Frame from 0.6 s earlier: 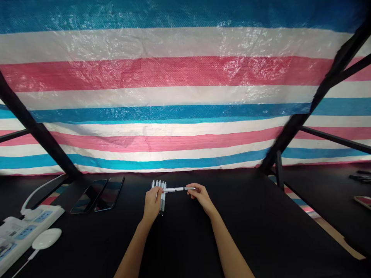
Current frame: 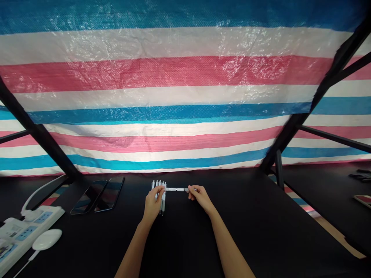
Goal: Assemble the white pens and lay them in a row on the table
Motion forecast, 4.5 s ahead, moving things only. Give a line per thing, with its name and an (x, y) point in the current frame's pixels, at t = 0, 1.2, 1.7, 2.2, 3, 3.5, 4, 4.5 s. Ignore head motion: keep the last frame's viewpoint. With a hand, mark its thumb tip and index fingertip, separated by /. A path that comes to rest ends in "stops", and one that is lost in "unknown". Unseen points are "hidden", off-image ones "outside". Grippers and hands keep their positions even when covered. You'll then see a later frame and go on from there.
white pen with grey grip: (176, 189) (178, 190) (177, 188) (178, 190) (171, 191) (169, 195) (168, 202) (164, 204)
left hand: (163, 190)/(165, 188) (163, 190)/(165, 189) (164, 189)/(166, 189) (164, 190)/(166, 190) (159, 185)/(159, 181) (161, 186)/(154, 176) (164, 187)/(163, 178) (163, 187)/(160, 176)
right hand: (188, 185)/(187, 195) (190, 183)/(191, 199) (189, 185)/(188, 189) (189, 183)/(191, 197) (179, 193)/(180, 206) (173, 196)/(179, 212) (197, 178)/(192, 186) (199, 177)/(195, 184)

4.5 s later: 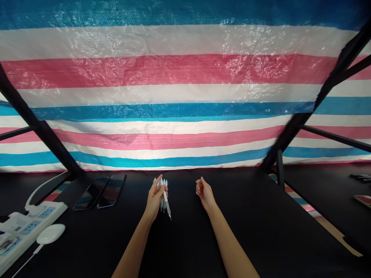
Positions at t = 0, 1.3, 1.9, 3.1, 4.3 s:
white pen with grey grip: (166, 201) (167, 204) (164, 203) (165, 195) (188, 198)
row of white pens: (162, 195) (162, 195) (162, 195) (162, 195) (182, 198)
left hand: (165, 184)/(162, 174) (168, 187)/(168, 180) (165, 185)/(164, 176) (157, 188)/(154, 180) (176, 196)/(172, 179)

